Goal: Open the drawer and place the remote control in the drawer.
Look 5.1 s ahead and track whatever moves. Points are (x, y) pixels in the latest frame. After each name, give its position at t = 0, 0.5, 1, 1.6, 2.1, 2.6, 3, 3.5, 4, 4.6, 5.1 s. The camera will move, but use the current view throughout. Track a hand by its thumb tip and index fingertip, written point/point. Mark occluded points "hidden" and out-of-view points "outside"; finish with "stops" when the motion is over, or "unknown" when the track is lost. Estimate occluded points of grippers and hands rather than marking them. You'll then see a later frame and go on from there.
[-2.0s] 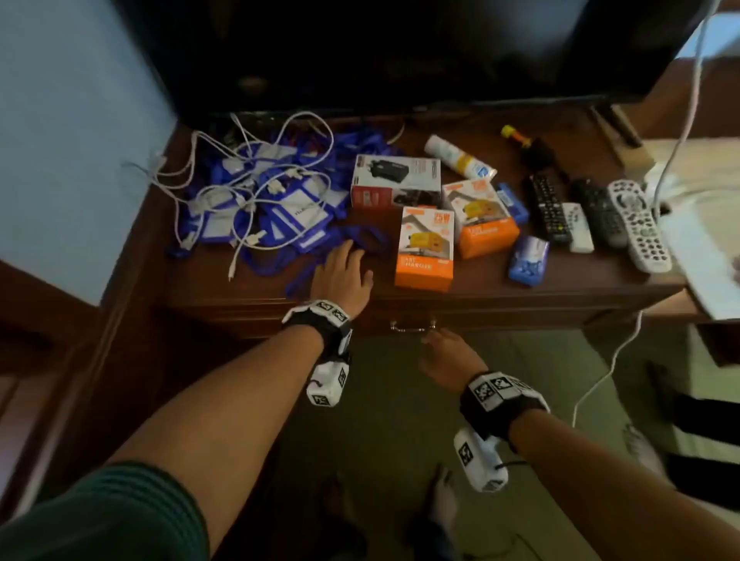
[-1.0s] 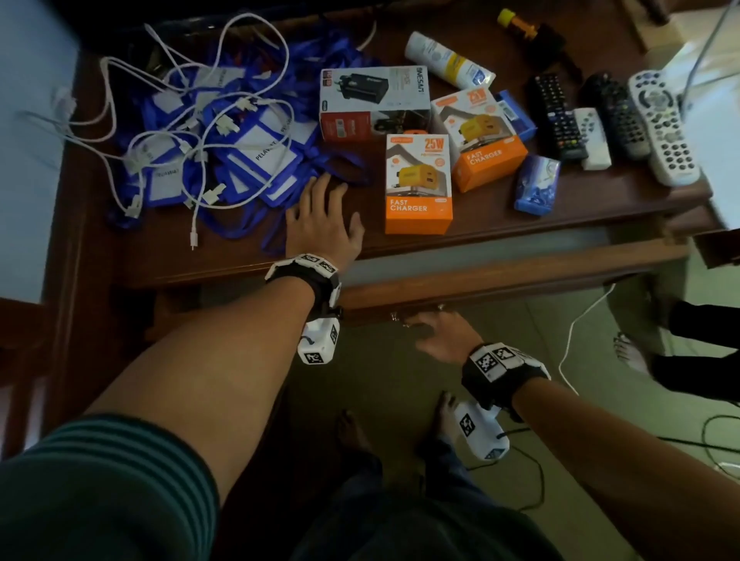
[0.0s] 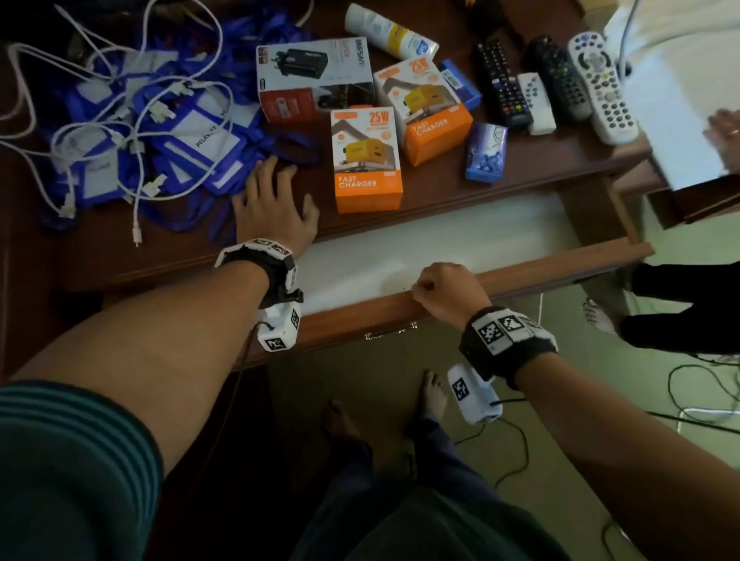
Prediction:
wooden drawer with white bottom: (382, 272) (391, 332) (380, 355) (382, 339) stops
large white remote control: (602, 88) (602, 88) (602, 88) (602, 88) (602, 88) (606, 73) (625, 110) (651, 149) (693, 172) (598, 283) (569, 300)
rounded black remote control: (560, 79) (560, 79) (560, 79) (560, 79) (560, 79) (559, 69) (559, 93) (569, 120) (577, 144) (529, 289) (512, 296)
left hand: (306, 201)/(288, 174) (305, 202)/(288, 174) (304, 201)/(286, 171) (448, 257)/(455, 255) (598, 164)/(603, 160) (603, 105)/(598, 79) (599, 122)/(588, 102) (592, 153)/(585, 112) (608, 166)/(581, 135) (566, 305)/(522, 269) (540, 309)/(502, 288)
right hand: (416, 285)/(425, 299) (441, 373)/(458, 384) (459, 422)/(478, 449) (538, 303)/(540, 321) (634, 166)/(640, 178) (607, 116)/(600, 90) (608, 158)/(624, 130) (638, 189)/(660, 163) (693, 188)/(707, 179) (588, 273)/(609, 271) (558, 297)/(573, 283)

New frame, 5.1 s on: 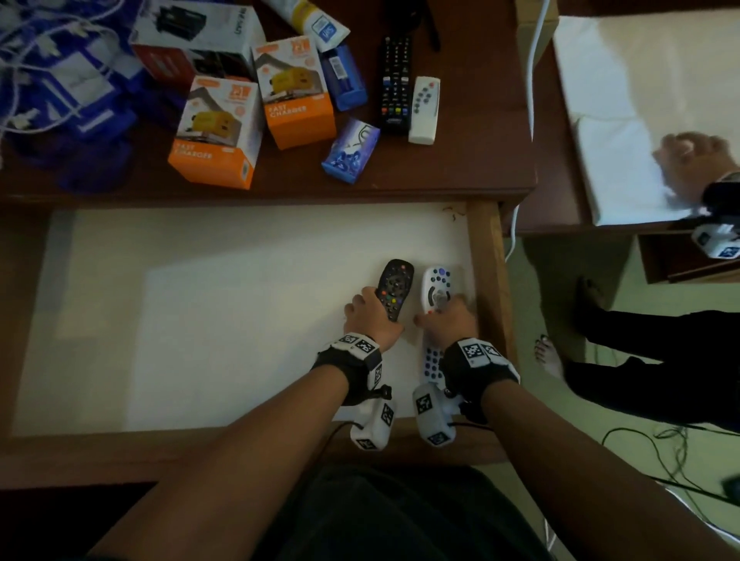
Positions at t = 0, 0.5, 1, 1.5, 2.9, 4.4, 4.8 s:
large white remote control: (435, 324) (422, 328) (420, 327) (445, 343) (468, 348) stops
rounded black remote control: (387, 307) (384, 316) (387, 314) (410, 339) (433, 364) (440, 358) (440, 358)
left hand: (399, 325)/(373, 295) (395, 332)/(370, 305) (388, 313)/(378, 271) (419, 336)/(395, 285) (437, 361)/(416, 317) (412, 208)/(404, 202) (404, 108)/(407, 74)
right hand: (417, 316)/(443, 307) (415, 319)/(431, 324) (403, 331)/(421, 262) (440, 351)/(431, 288) (490, 294)/(500, 271) (472, 219)/(482, 214) (421, 164)/(426, 105)

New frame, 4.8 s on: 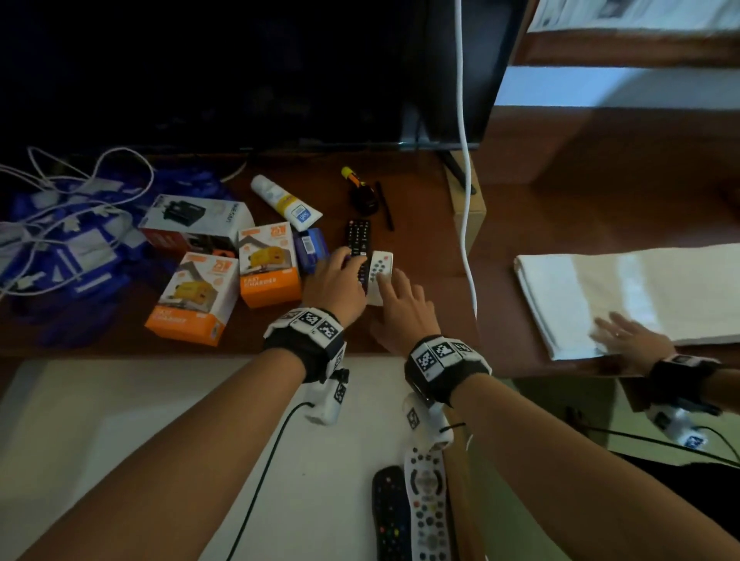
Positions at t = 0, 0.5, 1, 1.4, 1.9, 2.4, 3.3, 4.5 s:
slim rectangular black remote control: (357, 252) (366, 265) (391, 315) (401, 389) (331, 502) (312, 496) (318, 493) (342, 513)
small white remote control: (379, 276) (401, 295) (431, 330) (436, 391) (383, 481) (344, 502) (347, 531) (370, 547)
left hand: (358, 280)/(362, 253) (383, 287)/(369, 272) (425, 348)/(380, 303) (426, 410)/(409, 397) (361, 537)/(348, 527) (325, 545)/(291, 505) (314, 534)/(297, 497) (324, 521)/(316, 478)
right hand: (375, 325)/(379, 276) (398, 335)/(402, 316) (431, 359)/(441, 342) (439, 421)/(457, 410) (383, 506)/(398, 494) (335, 535)/(348, 524) (331, 539)/(337, 484) (370, 525)/(361, 509)

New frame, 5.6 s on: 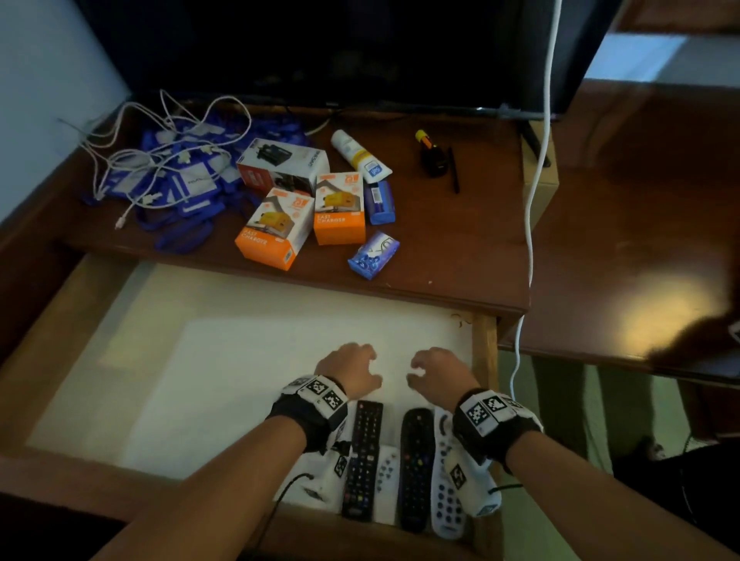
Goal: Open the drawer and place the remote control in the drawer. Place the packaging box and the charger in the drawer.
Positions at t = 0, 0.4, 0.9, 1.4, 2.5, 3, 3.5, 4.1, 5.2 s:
blue Lux soap pack: (373, 254) (373, 254) (376, 260) (388, 275) (354, 386) (343, 389) (346, 395) (341, 423) (345, 418)
blue Lux soap pack: (379, 201) (379, 201) (387, 205) (404, 189) (312, 436) (292, 428) (286, 440) (298, 476) (313, 481)
left hand: (382, 376)/(373, 354) (361, 210)/(365, 196) (391, 223)/(396, 181) (418, 207)/(411, 170) (318, 454)/(317, 408) (277, 462)/(304, 402) (292, 446)/(289, 414) (304, 457)/(303, 430) (326, 449)/(325, 441)
right hand: (408, 373)/(411, 365) (363, 283)/(386, 250) (361, 282)/(385, 259) (373, 298)/(390, 273) (336, 411)/(354, 370) (331, 408)/(346, 363) (338, 400)/(348, 367) (332, 424)/(342, 396) (361, 413)/(350, 402)

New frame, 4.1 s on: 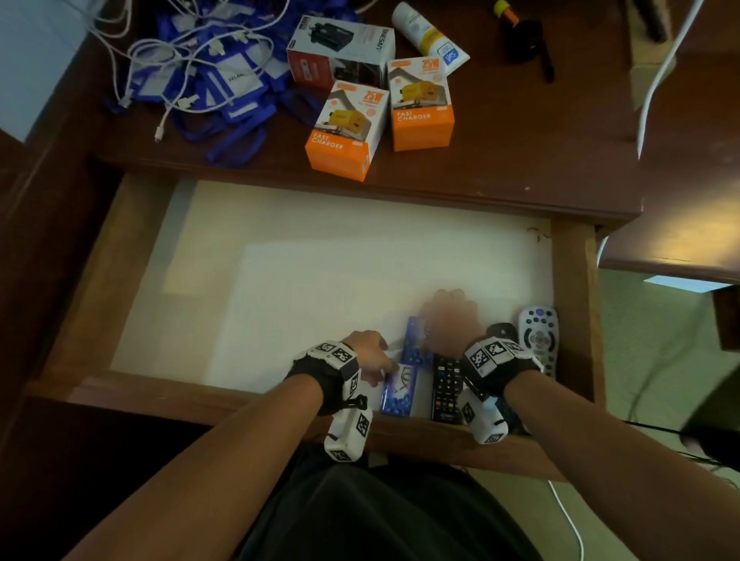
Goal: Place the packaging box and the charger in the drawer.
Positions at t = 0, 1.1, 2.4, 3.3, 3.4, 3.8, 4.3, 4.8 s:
blue Lux soap pack: (399, 389) (417, 390) hidden hidden hidden hidden hidden (405, 392)
black charger plug: (523, 41) (523, 41) (523, 41) (529, 37) (526, 45) (521, 87) (539, 157) (559, 243)
yellow-capped glue stick: (508, 15) (508, 15) (508, 15) (503, 4) (503, 6) (503, 51) (502, 116) (517, 195)
black pen: (545, 53) (545, 53) (545, 53) (553, 45) (553, 45) (567, 62) (579, 123) (599, 223)
left hand: (397, 372)/(385, 349) (421, 364)/(412, 357) (518, 5)/outside (536, 54)/(529, 36) (535, 59)/(526, 45) (527, 102)/(524, 89) (540, 181)/(535, 159) (565, 269)/(555, 243)
right hand: (416, 342)/(421, 315) (448, 330)/(431, 321) (544, 78)/(570, 56) (542, 69)/(560, 69) (538, 70)/(562, 69) (566, 92)/(570, 94) (579, 156)/(576, 160) (573, 263)/(564, 270)

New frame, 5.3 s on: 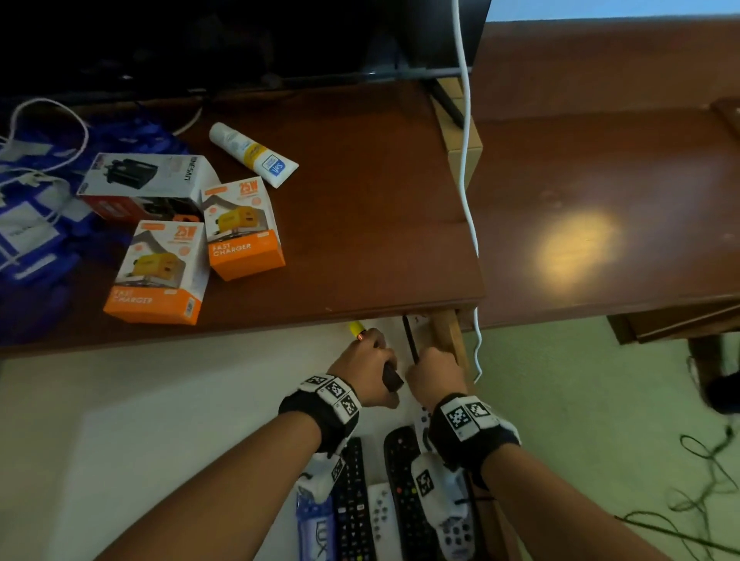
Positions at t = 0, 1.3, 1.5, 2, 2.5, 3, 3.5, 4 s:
black charger plug: (391, 376) hidden hidden hidden (386, 372) (405, 346) (412, 345) (412, 350)
yellow-capped glue stick: (358, 332) (396, 319) (411, 324) (417, 327) (414, 337) stops
black pen: (410, 342) (437, 358) stops
left hand: (396, 402)/(392, 368) (411, 343)/(396, 337) (419, 343)/(405, 337) (426, 342)/(410, 343) (385, 378)/(378, 341) (396, 342)/(400, 320) (410, 353)/(409, 318) (426, 383)/(398, 337)
right hand: (418, 368)/(419, 374) (458, 386)/(464, 384) (456, 385)/(463, 384) (461, 391)/(462, 386) (459, 388)/(461, 384) (456, 384)/(459, 380) (456, 384)/(461, 379) (452, 393)/(461, 383)

